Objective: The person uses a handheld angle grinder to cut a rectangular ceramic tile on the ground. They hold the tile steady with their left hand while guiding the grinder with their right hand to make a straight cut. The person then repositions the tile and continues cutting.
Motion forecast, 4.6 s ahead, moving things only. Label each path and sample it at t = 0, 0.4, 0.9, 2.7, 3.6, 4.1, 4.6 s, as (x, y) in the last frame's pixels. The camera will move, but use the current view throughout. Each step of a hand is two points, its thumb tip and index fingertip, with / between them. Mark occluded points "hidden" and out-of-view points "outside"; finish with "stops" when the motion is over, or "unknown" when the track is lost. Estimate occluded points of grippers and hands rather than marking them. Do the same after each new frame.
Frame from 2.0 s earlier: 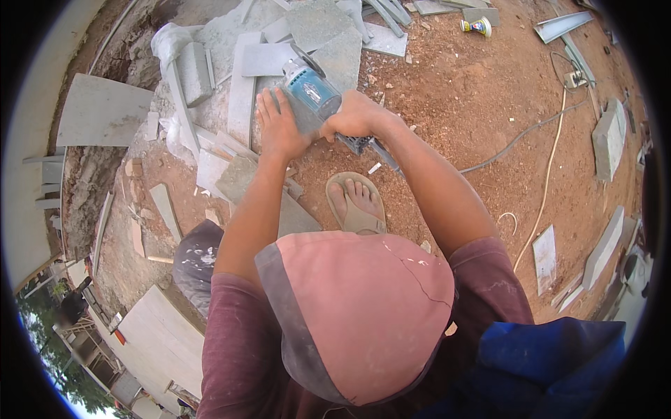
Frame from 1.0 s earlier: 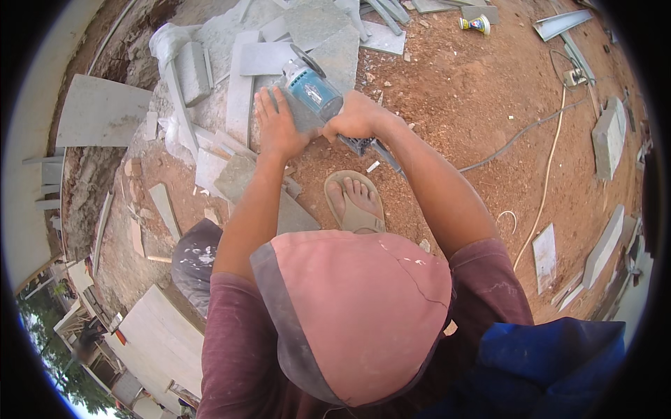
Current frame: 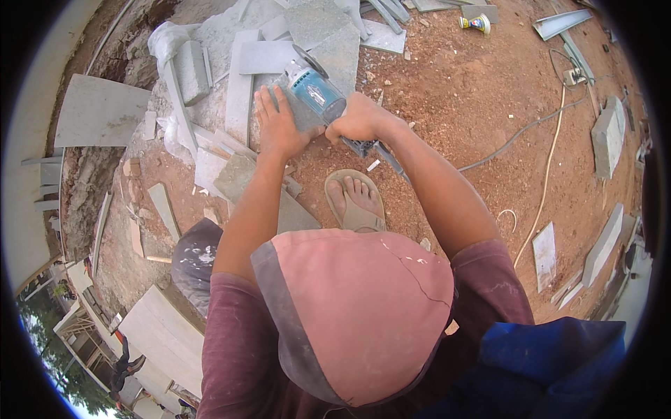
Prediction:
teal angle grinder: (319, 95) (321, 97) (322, 98) (328, 104) (333, 109) stops
right hand: (337, 139)/(351, 131) (341, 139)/(356, 133) (342, 139)/(356, 134) (345, 146)/(358, 138) (350, 152)/(363, 143) stops

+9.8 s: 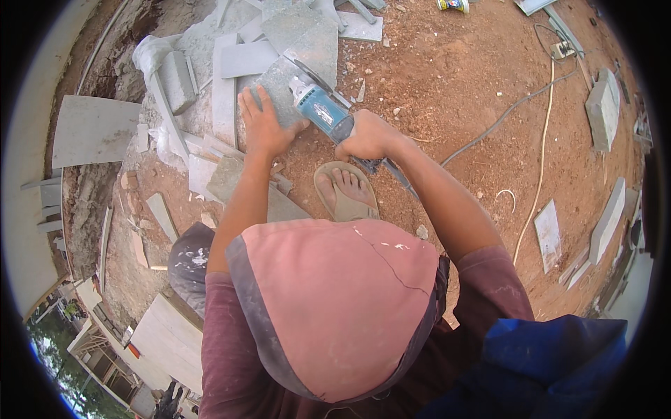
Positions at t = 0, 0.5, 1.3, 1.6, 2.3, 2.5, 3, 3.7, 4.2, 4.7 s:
teal angle grinder: (325, 111) (325, 110) (326, 112) (335, 116) (378, 76) (352, 88) (322, 117) (326, 126) (330, 129) (321, 118)
right hand: (345, 157)/(356, 147) (347, 155)/(357, 147) (347, 156)/(357, 148) (352, 159)/(363, 151) (380, 124)/(386, 114) (358, 136)/(363, 122) (335, 160)/(344, 136) (340, 170)/(355, 146) (348, 171)/(360, 148) (338, 162)/(347, 140)

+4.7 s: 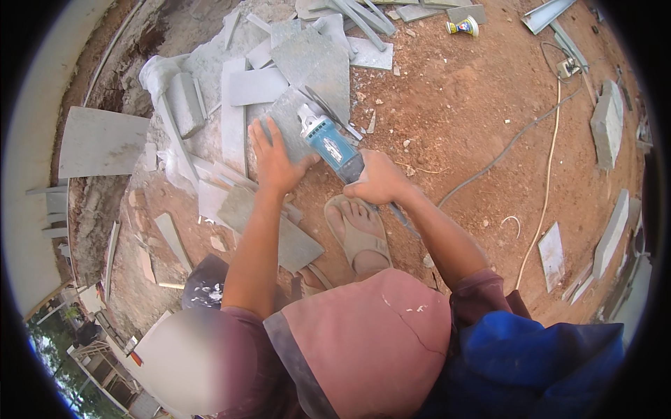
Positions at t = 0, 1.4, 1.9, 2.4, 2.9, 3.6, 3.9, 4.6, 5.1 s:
teal angle grinder: (332, 146) (331, 155) (333, 154) (335, 155) (337, 157) (336, 152) (381, 121) (379, 134) (374, 137)
small blue-grey square tile: (299, 125) (294, 129) (298, 128) (298, 128) (297, 128) (295, 128) (300, 130) (227, 264) hidden
right hand: (349, 190)/(358, 167) (345, 195)/(358, 171) (345, 198)/(358, 174) (347, 200)/(363, 176) (346, 204)/(362, 180) (350, 199)/(367, 172) (384, 173)/(395, 151) (386, 185)/(388, 166) (382, 190)/(385, 173)

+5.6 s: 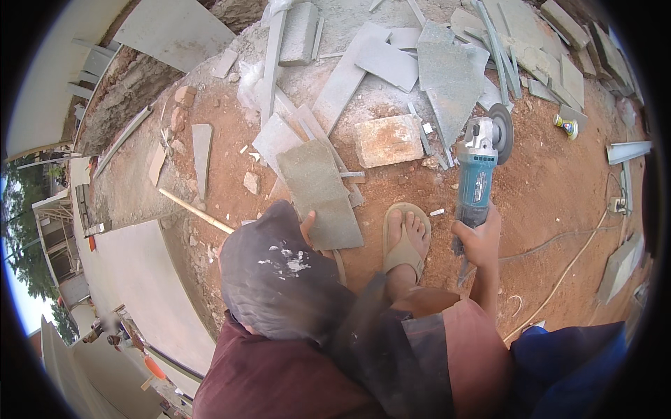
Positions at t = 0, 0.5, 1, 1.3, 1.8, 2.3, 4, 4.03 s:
teal angle grinder: (477, 176) (492, 186) (495, 191) (496, 192) (469, 168) (419, 120) (421, 114) (421, 114)
brownish-grey rectangular tile: (320, 194) (316, 168) (409, 123) (431, 124) (437, 123) (437, 128) (442, 125) (442, 125)
left hand: (315, 214)/(305, 218) (266, 177)/(261, 185) (360, 94)/(338, 100) (406, 97)/(386, 97) (406, 174)/(399, 93) (402, 160)/(387, 106) (401, 159)/(392, 103) (401, 159)/(392, 103)
right hand: (456, 222)/(465, 207) (470, 230)/(479, 215) (471, 232)/(482, 218) (472, 233)/(483, 218) (451, 211)/(463, 193) (414, 168)/(433, 153) (413, 161)/(434, 147) (413, 161)/(434, 147)

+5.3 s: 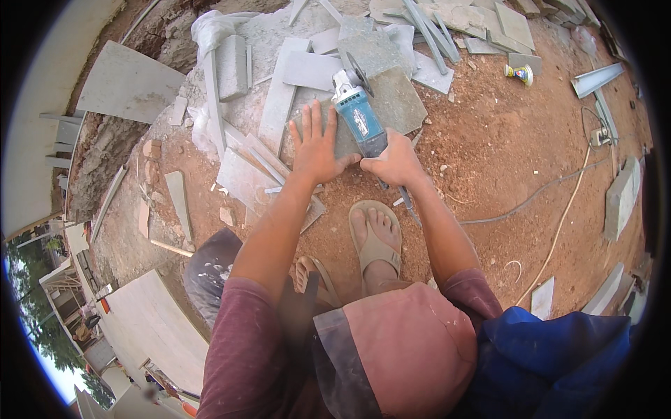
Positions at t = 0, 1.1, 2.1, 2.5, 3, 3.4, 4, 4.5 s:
teal angle grinder: (360, 116) (365, 125) (370, 137) (372, 141) (375, 148) (378, 152) (381, 158) (383, 165)
right hand: (361, 162)/(382, 144) (369, 174)/(385, 155) (375, 184)/(389, 164) (378, 188)/(389, 167) (381, 195)/(394, 175) (383, 199)/(396, 180) (383, 207)/(398, 185) (389, 213)/(402, 192)

